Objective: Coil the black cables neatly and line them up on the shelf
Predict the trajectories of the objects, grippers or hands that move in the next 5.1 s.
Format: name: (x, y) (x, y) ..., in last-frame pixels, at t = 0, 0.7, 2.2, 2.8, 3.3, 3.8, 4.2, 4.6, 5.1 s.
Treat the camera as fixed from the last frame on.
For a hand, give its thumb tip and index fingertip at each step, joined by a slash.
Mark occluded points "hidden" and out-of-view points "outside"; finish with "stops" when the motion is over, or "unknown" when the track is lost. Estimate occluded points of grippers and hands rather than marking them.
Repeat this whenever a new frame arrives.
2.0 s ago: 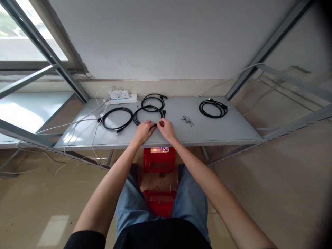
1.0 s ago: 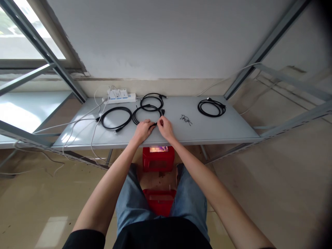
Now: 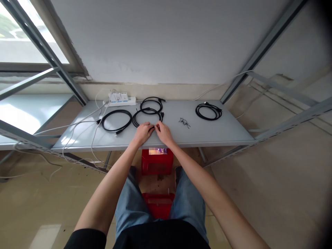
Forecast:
coiled black cable: (147, 118) (147, 118) (147, 119) (147, 118) (146, 118) (148, 116) (154, 106) (180, 96) (178, 106)
left hand: (154, 128)/(154, 129) (154, 128)/(154, 128) (154, 128)/(155, 128) (154, 128)/(154, 128) (153, 125)/(151, 126) (152, 125)/(150, 127) (158, 115)/(157, 116) (185, 102)/(182, 103) (174, 112)/(174, 111)
right hand: (156, 127)/(155, 128) (156, 125)/(156, 129) (156, 127)/(156, 130) (156, 127)/(157, 131) (167, 124)/(165, 127) (209, 127)/(210, 121) (209, 127)/(210, 122) (210, 128)/(210, 123) (209, 127)/(210, 119)

